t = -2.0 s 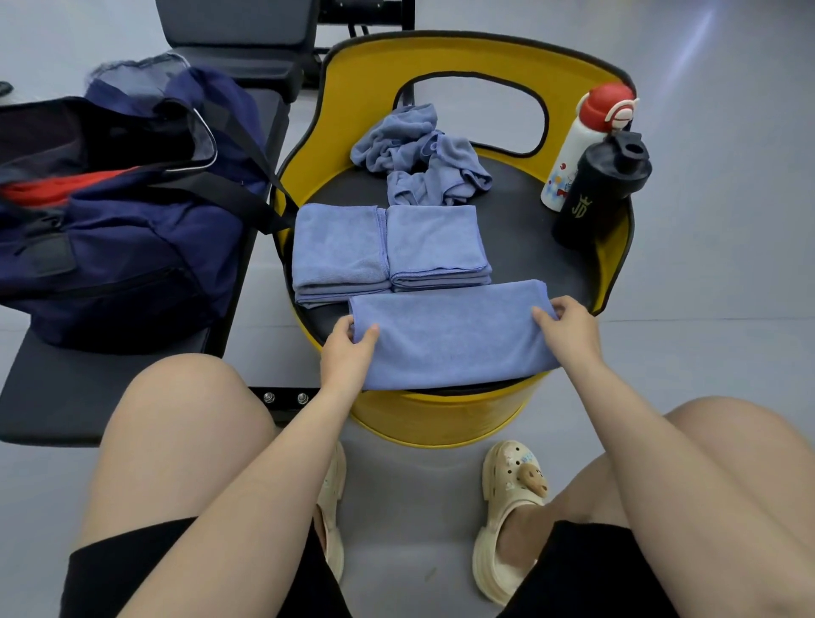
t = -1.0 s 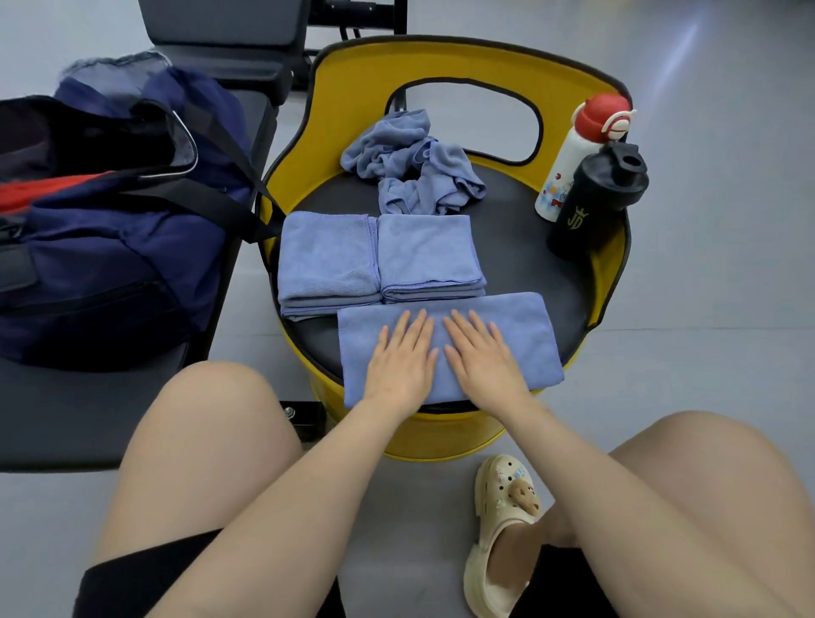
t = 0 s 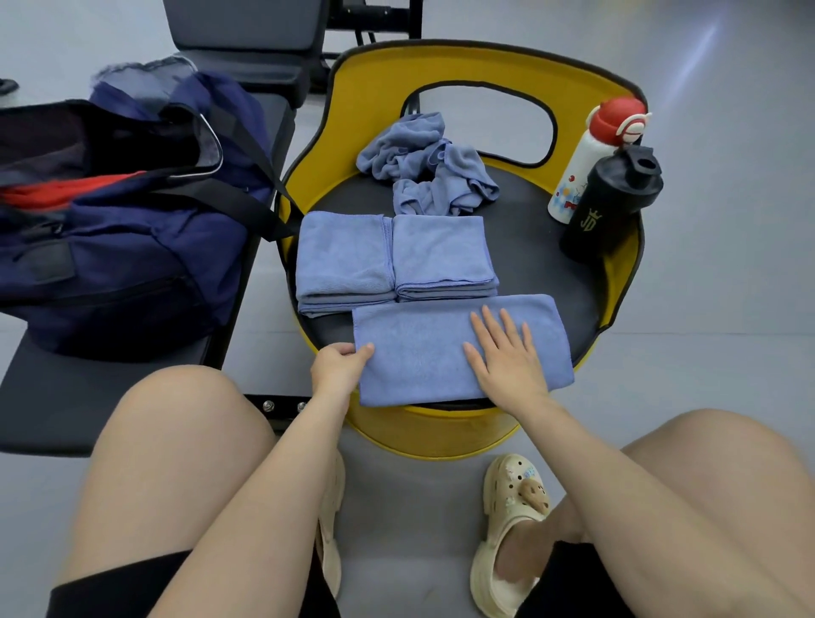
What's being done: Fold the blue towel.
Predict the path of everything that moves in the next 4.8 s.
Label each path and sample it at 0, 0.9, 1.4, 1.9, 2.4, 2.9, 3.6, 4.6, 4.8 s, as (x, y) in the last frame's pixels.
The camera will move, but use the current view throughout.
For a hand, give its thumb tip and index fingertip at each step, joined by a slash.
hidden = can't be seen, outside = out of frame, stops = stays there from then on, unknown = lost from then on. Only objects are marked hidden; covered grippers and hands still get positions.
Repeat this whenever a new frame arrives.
blue towel: (458, 349) (456, 361) (459, 340) (492, 340) (491, 341) (491, 350) (446, 341) (340, 224) (335, 194)
left hand: (369, 343)/(364, 349) (414, 314)/(410, 303) (459, 386)/(445, 320) (457, 379)/(479, 328) (481, 388)/(495, 345) (450, 341)/(442, 341) (396, 336)/(393, 332) (285, 219)/(291, 219) (283, 192)/(284, 188)
right hand: (469, 343)/(477, 310) (426, 315)/(420, 333) (467, 319)/(471, 325) (529, 329)/(528, 330) (529, 332)/(533, 331) (521, 333)/(527, 348) (481, 323)/(492, 323) (381, 213)/(396, 217) (375, 182)/(386, 187)

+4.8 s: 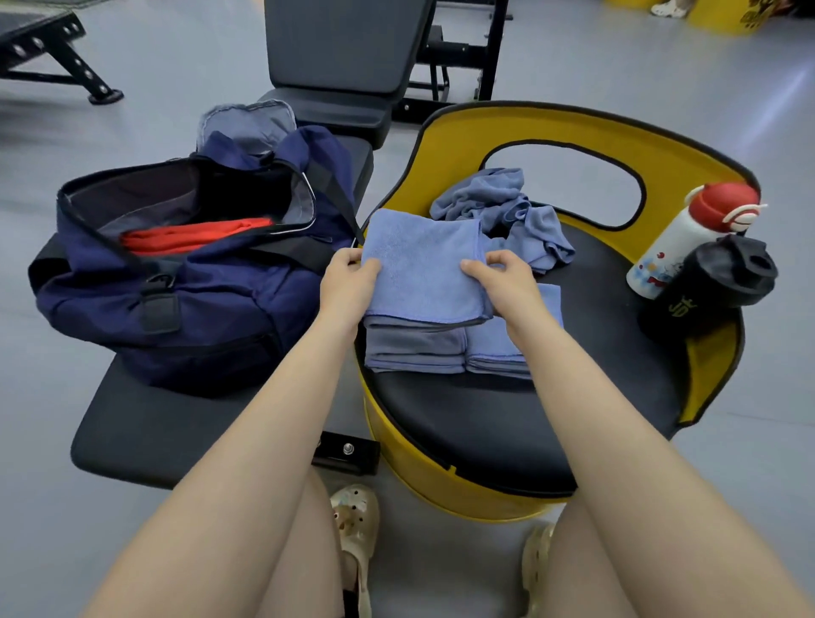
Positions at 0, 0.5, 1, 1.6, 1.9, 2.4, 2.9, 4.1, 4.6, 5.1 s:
blue towel: (425, 269) (415, 299) (419, 306) (397, 285) stops
blue Yoga Fitness towel: (532, 236) (532, 236) (532, 236) (532, 236) (532, 236) (523, 240) (532, 240) outside hidden hidden
left hand: (372, 258)/(372, 251) (373, 294)/(365, 288) (409, 304)/(401, 273) (421, 288)/(413, 258) (456, 255)/(453, 225) (515, 232)/(538, 198) (542, 203)/(545, 211) unknown
right hand: (464, 257)/(473, 261) (445, 296)/(460, 295) (428, 309)/(436, 280) (469, 286)/(480, 263) (524, 250)/(539, 227) (531, 237)/(548, 214) (552, 216)/(549, 218) outside unknown

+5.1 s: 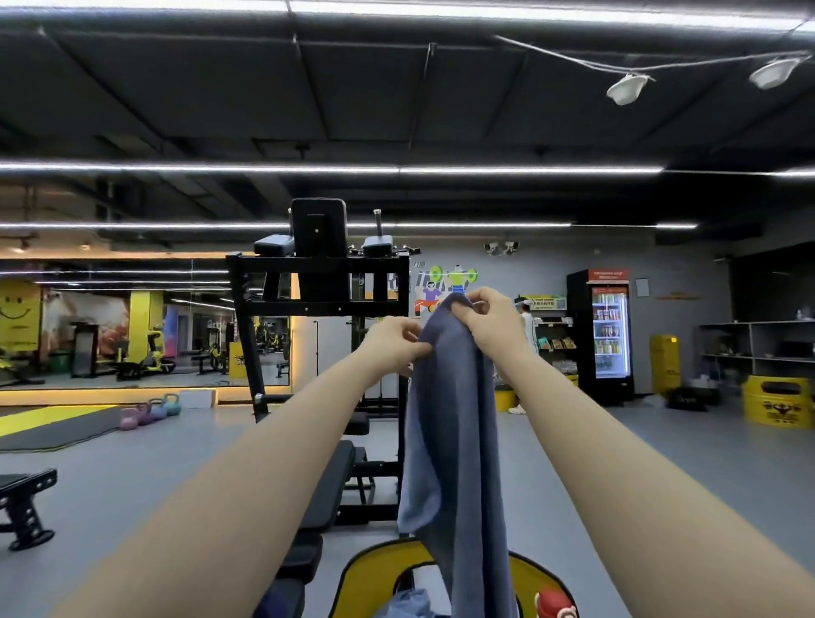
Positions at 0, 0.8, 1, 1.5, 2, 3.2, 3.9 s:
blue Yoga Fitness towel: (456, 459) (425, 534) (441, 557) outside outside outside outside
left hand: (430, 348)/(432, 343) (423, 380)/(425, 377) (394, 418)/(404, 412) (357, 445)/(369, 439) (347, 425)/(356, 416) (353, 589)/(367, 587) outside
right hand: (452, 301)/(456, 303) (451, 360)/(446, 363) (474, 369)/(466, 367) (539, 403)/(525, 394) (584, 416)/(578, 412) (510, 608)/(503, 606) outside

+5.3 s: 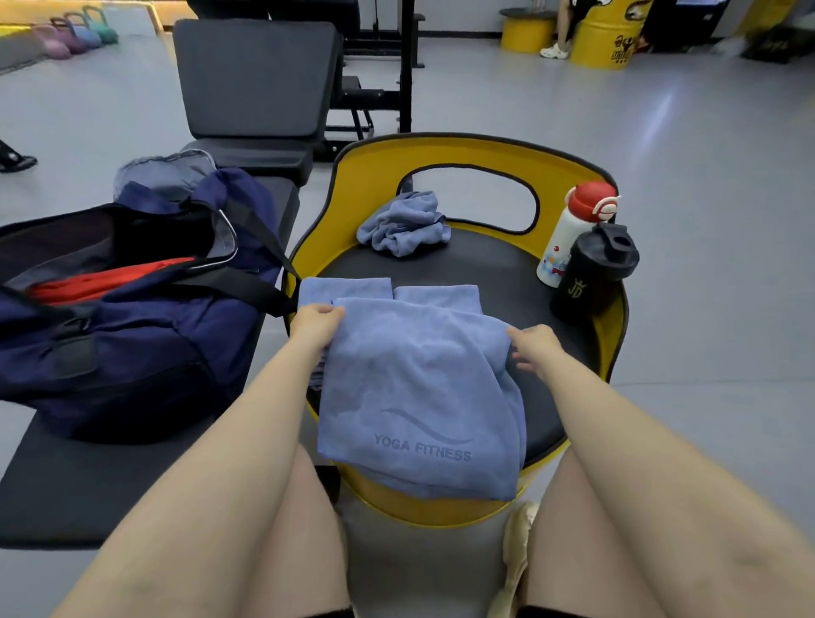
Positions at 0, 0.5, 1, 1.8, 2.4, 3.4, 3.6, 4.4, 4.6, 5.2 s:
blue Yoga Fitness towel: (423, 395) (428, 391) (442, 388) (442, 387) (436, 375) (462, 387) (460, 394) (470, 409) (454, 392) (439, 378)
left hand: (340, 305)/(338, 315) (345, 294)/(342, 293) (312, 295)/(316, 290) (283, 289)/(287, 281) (277, 284)/(276, 266) (290, 283)/(289, 279) (290, 280)/(292, 275) (357, 346)/(337, 278) (346, 345)/(330, 288) (354, 309)/(339, 274)
right hand: (510, 330)/(511, 340) (514, 308)/(519, 313) (577, 288)/(581, 286) (606, 298)/(615, 291) (602, 311)/(618, 264) (643, 309)/(657, 298) (640, 320)/(652, 309) (613, 311)/(621, 311) (576, 307)/(580, 307) (533, 282)/(531, 279)

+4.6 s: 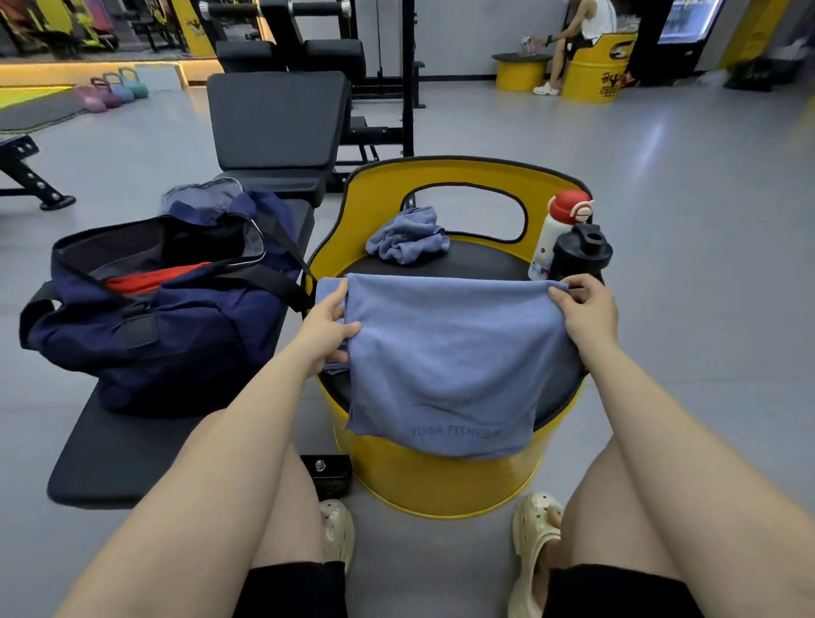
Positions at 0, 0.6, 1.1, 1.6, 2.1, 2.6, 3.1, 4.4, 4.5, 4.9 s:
blue Yoga Fitness towel: (451, 362) (440, 359) (438, 362) (437, 391) (439, 406) (443, 408) (444, 406) (450, 386) stops
left hand: (359, 322)/(345, 277) (364, 301)/(351, 273) (352, 297)/(347, 283) (345, 354)/(351, 348) (352, 425)/(359, 419) (354, 389)/(360, 394) (364, 363)/(388, 378) (343, 361)/(333, 356) (341, 358)/(330, 351) (333, 352)/(322, 345)
right hand: (553, 286)/(556, 286) (519, 274)/(517, 272) (524, 281)/(524, 277) (529, 335)/(524, 335) (537, 405)/(535, 407) (525, 387)/(534, 395) (519, 352)/(518, 372) (548, 347)/(549, 348) (559, 348)/(560, 344) (580, 342)/(574, 338)

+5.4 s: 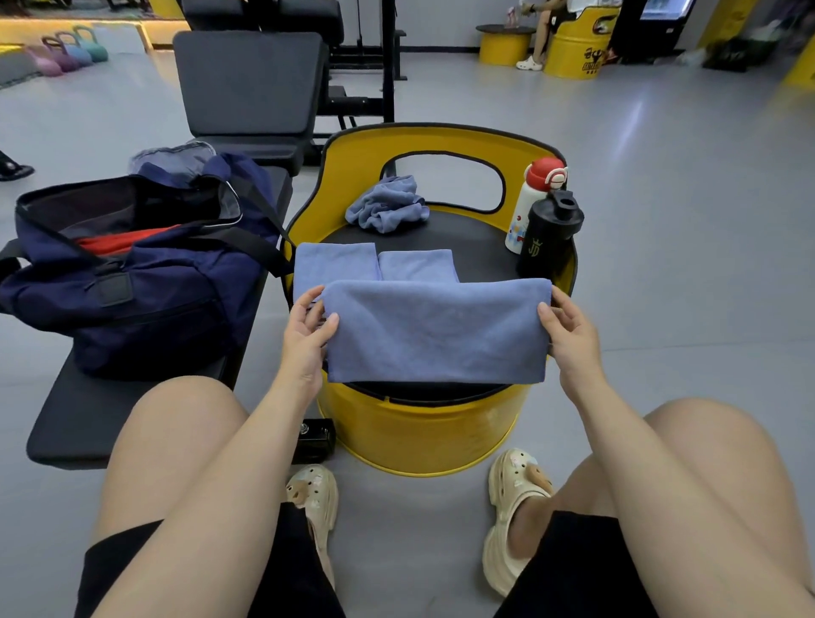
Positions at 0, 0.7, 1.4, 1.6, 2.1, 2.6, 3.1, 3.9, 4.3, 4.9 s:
blue Yoga Fitness towel: (437, 331) (437, 358) (427, 361) (425, 360) (427, 356) (430, 356) (455, 350) (472, 338) (481, 347) (457, 353)
left hand: (339, 315)/(327, 290) (359, 369)/(339, 319) (359, 366)/(333, 328) (352, 352)/(326, 343) (345, 345)/(347, 352) (353, 336)/(352, 344) (403, 317)/(400, 324) (478, 374)/(457, 329) (467, 383)/(473, 343) (424, 348)/(422, 322)
right hand: (540, 304)/(544, 285) (526, 330)/(523, 312) (507, 340)/(508, 326) (475, 345)/(476, 332) (424, 351)/(422, 328) (446, 353)/(449, 329) (407, 322)/(401, 334) (500, 333)/(500, 334) (513, 347)/(529, 333) (463, 343)/(466, 319)

